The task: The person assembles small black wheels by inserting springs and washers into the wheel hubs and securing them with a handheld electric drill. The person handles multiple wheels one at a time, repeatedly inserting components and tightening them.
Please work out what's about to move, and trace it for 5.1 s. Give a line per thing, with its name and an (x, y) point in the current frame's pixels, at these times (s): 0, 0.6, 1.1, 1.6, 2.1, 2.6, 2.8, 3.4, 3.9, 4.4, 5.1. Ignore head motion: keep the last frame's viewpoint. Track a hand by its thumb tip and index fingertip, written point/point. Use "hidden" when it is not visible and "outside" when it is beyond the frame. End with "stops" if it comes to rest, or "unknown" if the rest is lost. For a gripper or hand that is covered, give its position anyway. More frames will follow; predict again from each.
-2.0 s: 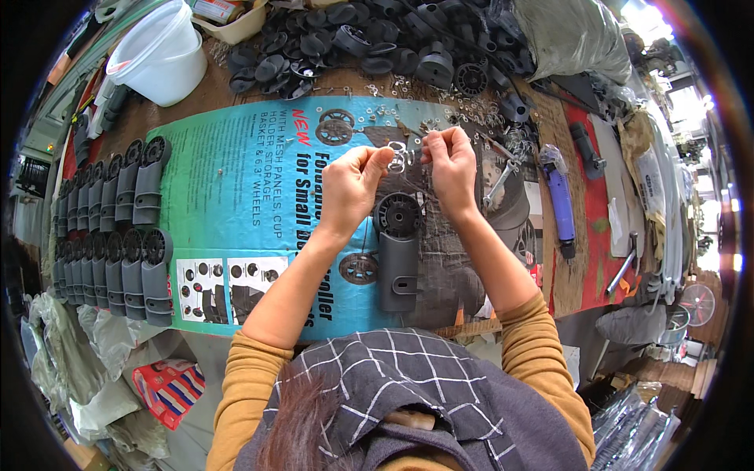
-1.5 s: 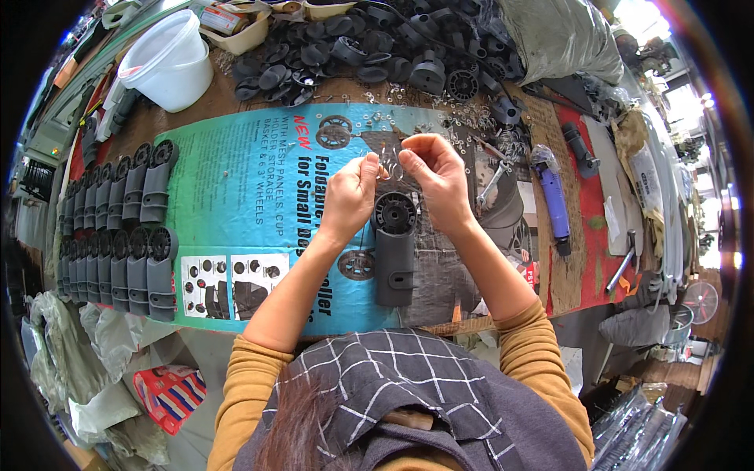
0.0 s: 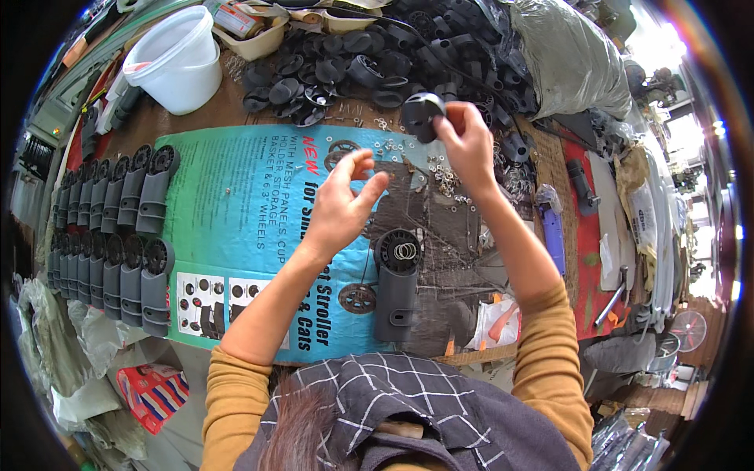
dark gray plastic wheel housing: (396, 285) (395, 288) (397, 292) (397, 293) (404, 307) (414, 326) (416, 316) (446, 279) (397, 312) stops
round black plastic hub cap: (422, 115) (448, 258) (404, 245) (401, 248) (410, 266) (424, 294) (411, 307) (412, 271) hidden hidden hidden
left hand: (387, 174)/(374, 156) (401, 277)/(378, 215) (393, 268)/(383, 224) (390, 266)/(382, 242) (423, 238)/(406, 250) (425, 292)/(419, 258) (431, 332)/(408, 277) (405, 286)/(389, 231) (421, 280)/(407, 244) stops
right hand: (436, 122)/(438, 114) (448, 265)/(459, 244) (409, 260)/(408, 233) (404, 265)/(400, 236) (411, 269)/(424, 244) (415, 318)/(412, 270) (404, 334)/(411, 287) (425, 271)/(433, 257) (417, 271)/(415, 255) (457, 206)/(458, 204) (419, 265)/(420, 261)

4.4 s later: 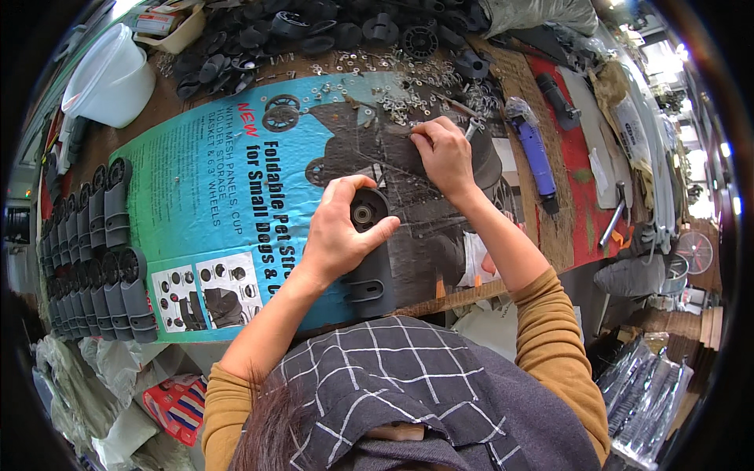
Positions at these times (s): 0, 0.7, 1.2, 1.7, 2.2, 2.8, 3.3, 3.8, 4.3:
dark gray plastic wheel housing: (370, 257) (373, 263) (383, 251) stops
purple corded electric drill: (535, 157) (535, 157) (535, 157) (535, 157) (540, 156) (541, 189) (525, 201) (492, 234) (458, 226)
left hand: (393, 224)/(369, 186) (393, 225)/(365, 182) (405, 215)/(376, 178) (393, 214)/(384, 212) (393, 213)/(385, 208) (395, 211)/(388, 208) (398, 214)/(388, 207) (394, 214)/(387, 197) (388, 209)/(384, 175)
right hand: (417, 136)/(419, 133) (382, 204)/(383, 200) (415, 132)/(419, 131) (485, 151)/(507, 137) (519, 159)/(531, 135) (618, 227)/(547, 120) (592, 253)/(518, 121) (487, 292)/(463, 134) (445, 299)/(431, 135)

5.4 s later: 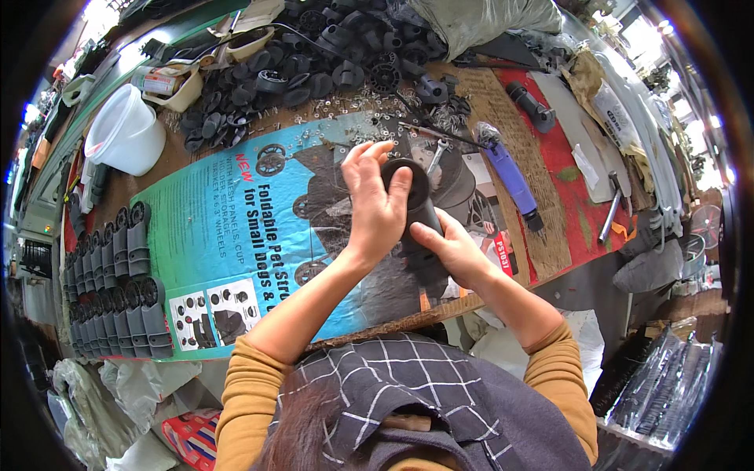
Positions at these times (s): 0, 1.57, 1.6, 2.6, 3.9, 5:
dark gray plastic wheel housing: (154, 317) (338, 254) (338, 254) (348, 259) (362, 265) (379, 229)
round black plastic hub cap: hidden hidden hidden (353, 186) (350, 220) (342, 236)
left hand: (403, 172)/(387, 149) (347, 245)/(313, 204) (346, 245)/(314, 204) (350, 212)/(333, 175) (351, 235)/(337, 224) (350, 260)/(324, 209)
right hand: (423, 212)/(424, 204) (336, 223)/(332, 205) (336, 224)/(330, 206) (373, 207)/(366, 173) (359, 234)/(348, 210) (360, 242)/(357, 218)

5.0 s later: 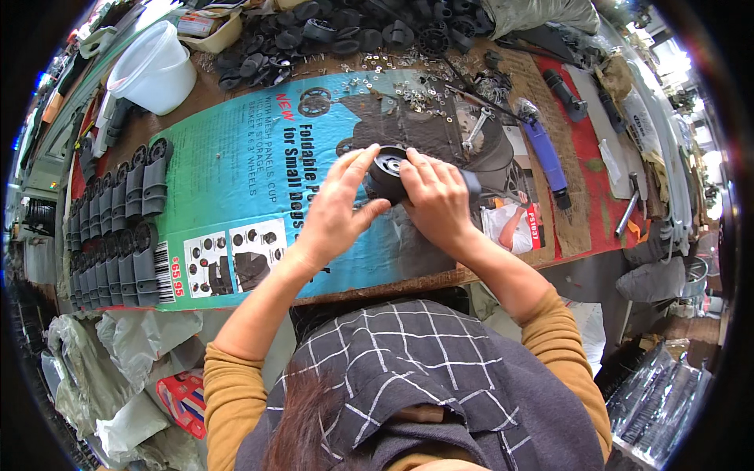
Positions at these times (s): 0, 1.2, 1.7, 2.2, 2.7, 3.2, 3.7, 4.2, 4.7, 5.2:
dark gray plastic wheel housing: (426, 179) (395, 227) (396, 232) (399, 222) stops
purple corded electric drill: (544, 153) (544, 153) (544, 153) (544, 153) (544, 153) (544, 153) (538, 141) (517, 116) (502, 116) (490, 119)
small silver nut: hidden hidden hidden hidden hidden (408, 146) (403, 178) stops
left hand: (395, 206)/(373, 152) (405, 201)/(389, 166) (407, 198)/(378, 159) (415, 192)/(382, 159) (417, 192)/(386, 161) (412, 186)/(390, 159) (405, 185)/(398, 176) stops
right hand: (403, 191)/(404, 165) (392, 104)/(396, 103) (390, 185)/(396, 182) (415, 111)/(419, 111) (423, 106)/(429, 106) (413, 141)/(418, 140) (532, 156)/(552, 138) (488, 130)/(501, 104) (526, 118)/(499, 70) (511, 133)/(489, 78)

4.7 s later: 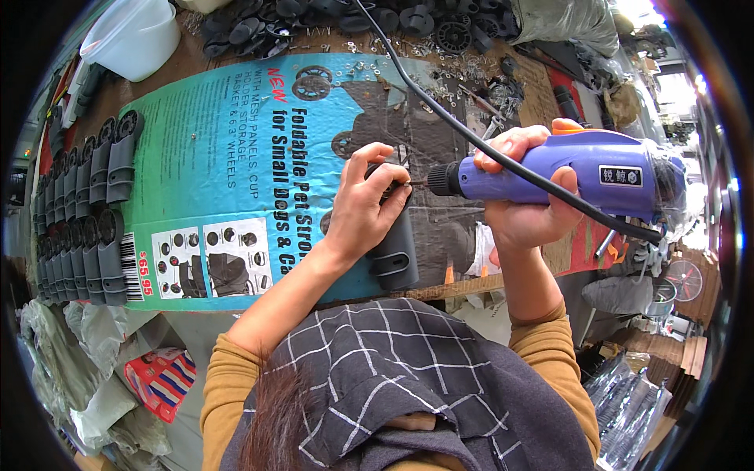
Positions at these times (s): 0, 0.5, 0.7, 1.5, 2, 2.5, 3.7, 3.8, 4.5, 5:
dark gray plastic wheel housing: (124, 157) (124, 157) (124, 157) (124, 157) (124, 157) (124, 157) (182, 157) (246, 183) (330, 198) (331, 194)
purple corded electric drill: (560, 177) (556, 184) (547, 200) (527, 199) (516, 190) (536, 129) (541, 146) stops
left hand: (406, 192)/(403, 179) (408, 194)/(403, 181) (405, 197)/(395, 184) (400, 193)/(396, 160) (404, 189)/(400, 161) (395, 178)/(395, 157) (198, 156)/(159, 113) (268, 189)/(230, 121) (341, 198)/(302, 136) (334, 195)/(295, 138)
right hand: (575, 177)/(551, 106) (559, 192)/(541, 113) (555, 222)/(522, 134) (480, 219)/(461, 150) (448, 218)/(444, 127) (528, 136)/(556, 131) (622, 360)/(642, 278) (629, 419)/(689, 355) (592, 423)/(658, 413) (480, 433)/(506, 465)

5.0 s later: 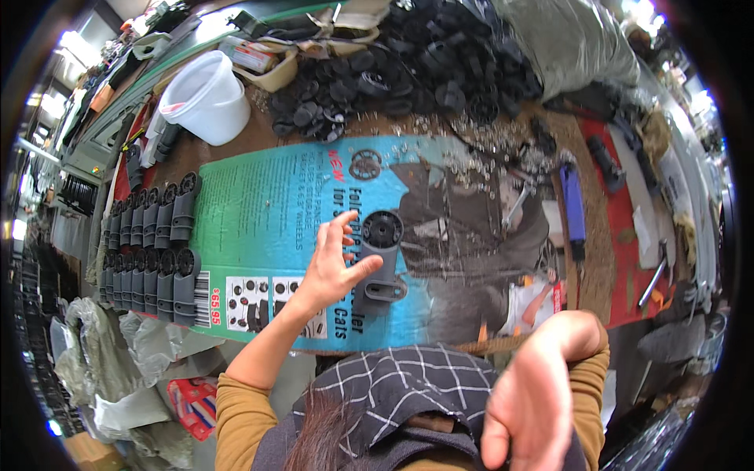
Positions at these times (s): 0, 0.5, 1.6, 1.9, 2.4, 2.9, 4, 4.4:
dark gray plastic wheel housing: (378, 261) (397, 261) (403, 266) (399, 262) (410, 269) (414, 277) (422, 285) (442, 292)
round black plastic hub cap: (373, 84) (373, 84) (376, 83) (382, 176) (458, 229) (415, 234) (428, 245) (435, 279)
left hand: (383, 262)/(352, 213) (414, 267)/(378, 210) (421, 271)/(398, 218) (354, 181)/(369, 169) (415, 266)/(388, 214) (408, 256)/(392, 219) (431, 223)/(422, 232) (442, 304)/(427, 251)
right hand: (474, 465)/outside (365, 115)/(377, 115) (377, 90)/(383, 78) (397, 176)/(393, 164) (463, 238)/(470, 217) (419, 246)/(412, 222) (427, 255)/(431, 224) (431, 308)/(429, 257)

